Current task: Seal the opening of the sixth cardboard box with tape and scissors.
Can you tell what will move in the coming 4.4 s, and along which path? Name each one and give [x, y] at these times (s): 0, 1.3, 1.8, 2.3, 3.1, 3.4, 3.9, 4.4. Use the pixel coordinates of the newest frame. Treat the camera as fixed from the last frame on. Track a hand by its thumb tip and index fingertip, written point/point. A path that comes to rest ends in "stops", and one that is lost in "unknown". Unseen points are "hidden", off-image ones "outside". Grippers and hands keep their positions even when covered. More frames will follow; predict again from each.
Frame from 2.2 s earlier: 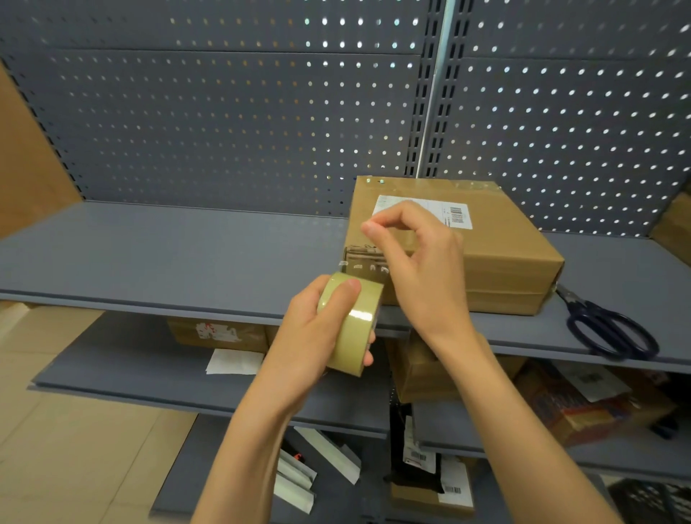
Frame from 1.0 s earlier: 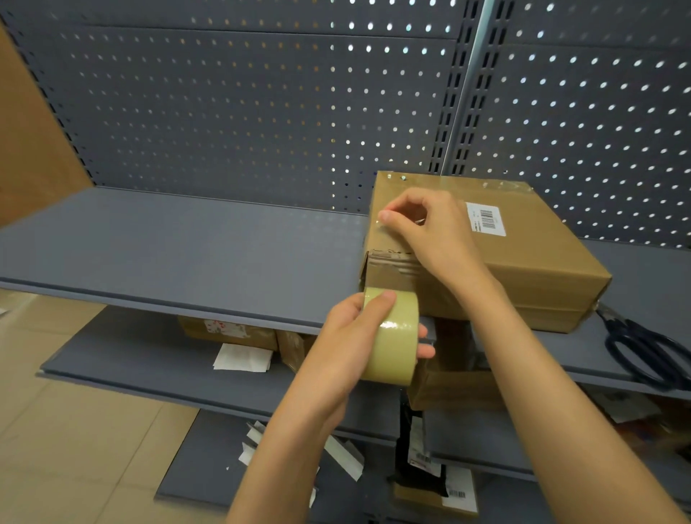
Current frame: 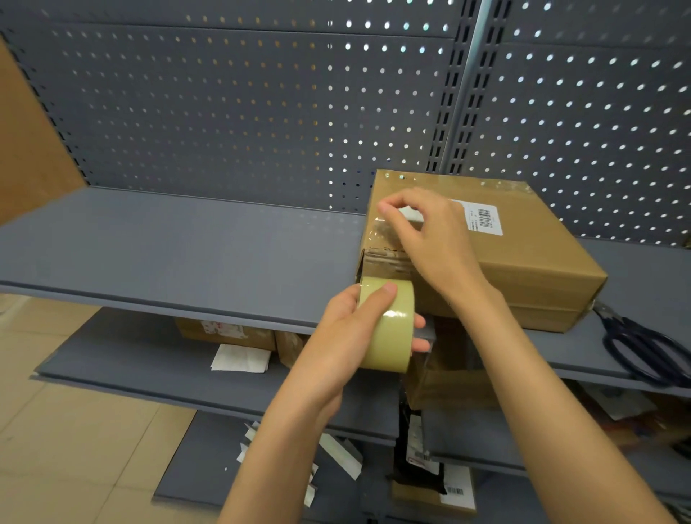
roll of yellowish packing tape: [387, 324] [383, 359] [383, 358] [382, 358] [372, 355] [375, 352] stops
scissors with dark blue handles: [639, 341] [639, 341] [639, 341] [639, 341] [639, 341] [639, 341] [639, 341] [627, 332]
left hand: [395, 281]/[408, 288] [392, 304]/[366, 296] [371, 294]/[364, 295] [371, 294]/[362, 287] [367, 291]/[377, 293] [365, 291]/[372, 292] [371, 287]/[375, 290] [380, 290]/[380, 289]
right hand: [383, 203]/[381, 212] [385, 228]/[377, 236] [384, 224]/[375, 235] [384, 224]/[378, 236] [384, 222]/[377, 233] [384, 224]/[375, 233] [536, 214]/[519, 204] [629, 335]/[659, 334]

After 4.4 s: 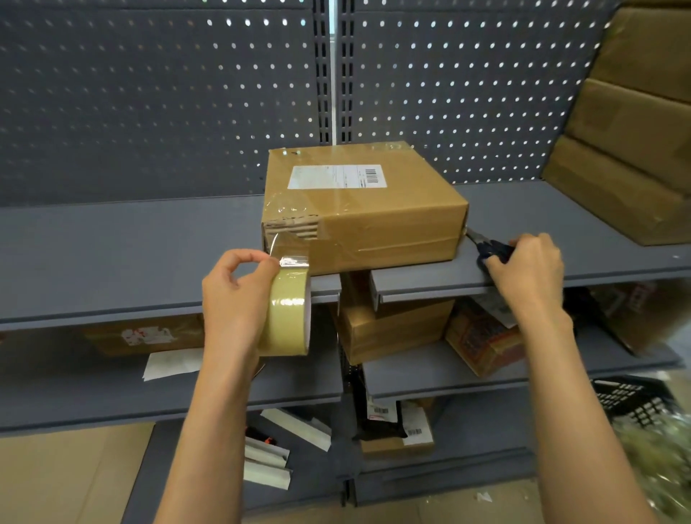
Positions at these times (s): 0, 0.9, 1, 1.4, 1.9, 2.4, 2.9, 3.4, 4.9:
roll of yellowish packing tape: [284, 311] [285, 313] [285, 314] [284, 313] [285, 315] [285, 314] [278, 316] [289, 305] [329, 326]
scissors with dark blue handles: [494, 252] [380, 229] [376, 234] [389, 266] [350, 274] [348, 273] [339, 278] [428, 174] [499, 253]
left hand: [274, 252]/[274, 251] [266, 257]/[271, 254] [265, 258]/[271, 256] [265, 257]/[270, 255] [267, 258]/[275, 259] [265, 257]/[275, 258] [256, 263]/[267, 267] [266, 248]/[275, 252] [327, 262]/[329, 269]
right hand: [494, 253]/[515, 247] [375, 255]/[398, 229] [365, 267]/[400, 236] [375, 290]/[410, 264] [337, 292]/[361, 277] [343, 294]/[360, 283] [332, 301]/[349, 287] [411, 185]/[435, 187] [331, 270]/[320, 257]

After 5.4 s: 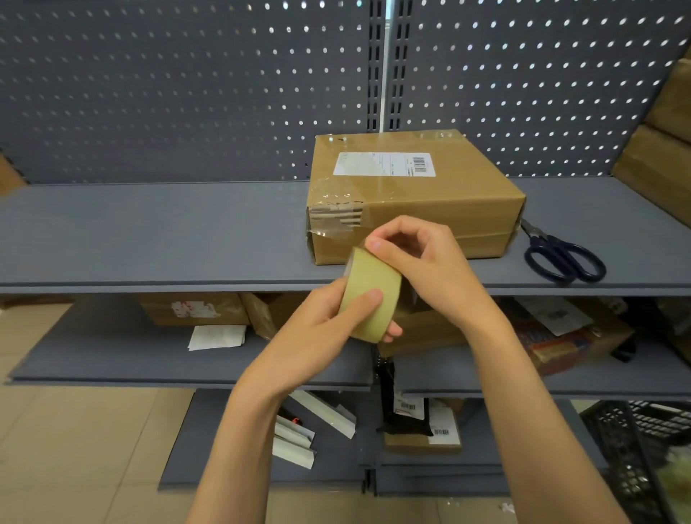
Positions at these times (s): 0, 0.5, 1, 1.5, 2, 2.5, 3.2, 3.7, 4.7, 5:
roll of yellowish packing tape: [370, 294] [354, 308] [353, 329] [366, 265] [356, 268] [357, 272] [354, 314] stops
left hand: [379, 287]/[391, 292] [362, 276]/[380, 290] [368, 284]/[378, 309] [373, 225]/[407, 253] [362, 224]/[385, 242] [370, 237]/[384, 246] [368, 272]/[333, 255] [357, 268]/[337, 255] [332, 261]/[333, 262] [335, 260]/[336, 263]
right hand: [367, 241]/[365, 243] [357, 212]/[351, 212] [357, 186]/[351, 189] [344, 140]/[341, 144] [341, 175]/[334, 167] [339, 184]/[329, 183] [339, 185]/[338, 192] [341, 184]/[340, 198] [342, 185]/[338, 191] [417, 162]/[408, 164]

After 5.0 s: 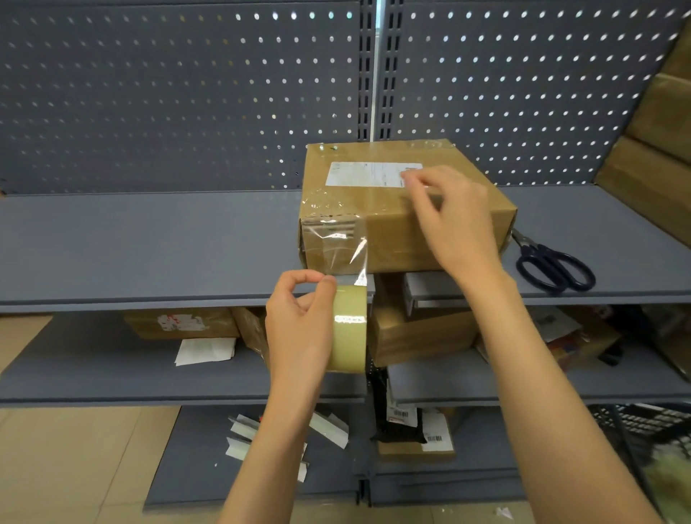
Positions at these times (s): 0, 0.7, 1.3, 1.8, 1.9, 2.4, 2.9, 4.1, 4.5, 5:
roll of yellowish packing tape: [344, 328] [343, 327] [342, 328] [346, 330] [347, 330] [345, 330] [345, 330] [350, 321] [388, 316] [423, 314]
scissors with dark blue handles: [548, 263] [537, 257] [519, 194] [461, 277] [461, 289] [420, 300] [419, 295] [535, 191] [542, 243] [532, 257]
left hand: [329, 273]/[330, 277] [330, 271]/[333, 273] [328, 270]/[326, 270] [328, 277]/[324, 271] [329, 278]/[326, 273] [326, 281]/[332, 277] [325, 278]/[331, 275] [323, 262]/[332, 269] [375, 256]/[373, 257] [429, 255]/[416, 253]
right hand: [410, 175]/[400, 175] [541, 262]/[560, 265] [509, 210]/[529, 198] [431, 307]/[468, 273] [435, 319]/[468, 286] [402, 326]/[422, 300] [398, 321]/[436, 304] [521, 206]/[531, 198] [546, 252]/[562, 249] [534, 259]/[549, 267]

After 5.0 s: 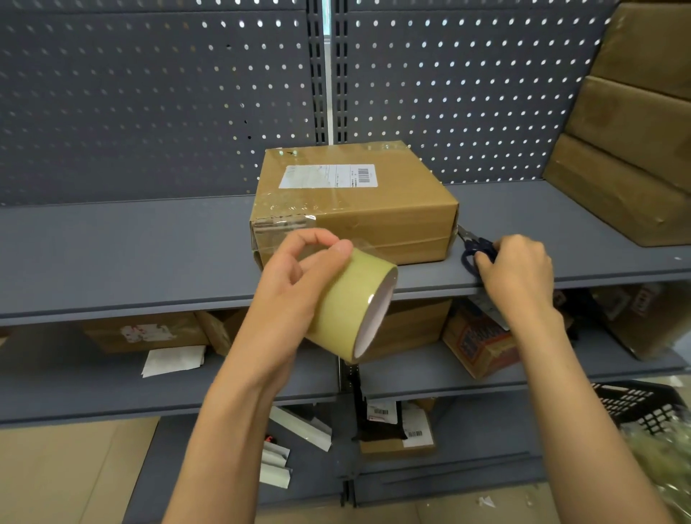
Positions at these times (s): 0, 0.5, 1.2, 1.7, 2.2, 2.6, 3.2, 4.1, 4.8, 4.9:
roll of yellowish packing tape: [352, 304] [234, 202] [134, 251] stops
scissors with dark blue handles: [478, 248] [484, 251] [491, 255] stops
left hand: [359, 248]/[349, 247] [236, 205]/[217, 150] [144, 257]/[148, 232] [244, 209]/[249, 176] [274, 224]/[282, 194] [275, 210]/[278, 186] [287, 237]/[284, 193] [299, 250]/[282, 197] [297, 263]/[282, 192] [296, 265]/[282, 191]
right hand: [481, 251]/[496, 258] [448, 180]/[452, 173] [272, 174]/[278, 175] [303, 164]/[295, 196] [286, 221]/[293, 191] [292, 199]/[297, 196] [297, 230]/[309, 196] [300, 238]/[312, 193] [299, 261]/[314, 200] [296, 264]/[312, 200]

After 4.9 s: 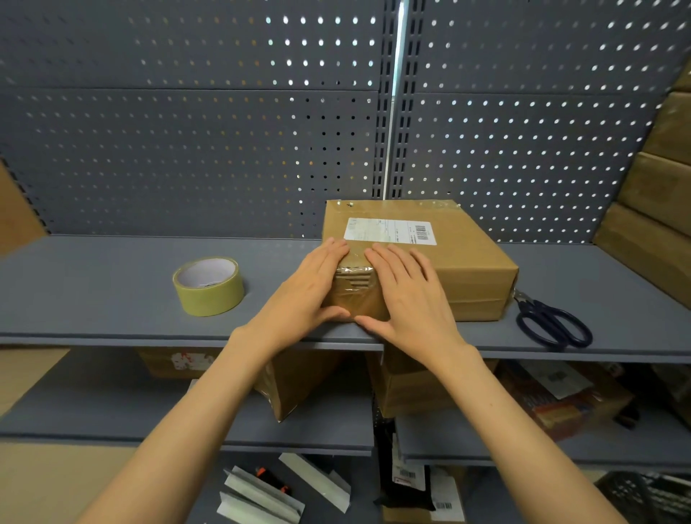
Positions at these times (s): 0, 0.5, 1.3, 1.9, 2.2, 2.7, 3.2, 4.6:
cardboard box with white shipping label: [416, 259] [416, 259] [416, 259] [412, 258] [425, 237] [474, 140] outside outside
left hand: [354, 312]/[348, 242] [341, 298]/[348, 239] [333, 294]/[341, 235] [347, 248]/[333, 255] [348, 231]/[351, 237] [361, 110]/[367, 129] outside outside
right hand: [354, 311]/[374, 252] [355, 314]/[374, 252] [381, 267]/[390, 232] [492, 250]/[489, 256] [507, 226]/[504, 230] [586, 115]/[566, 136] outside unknown

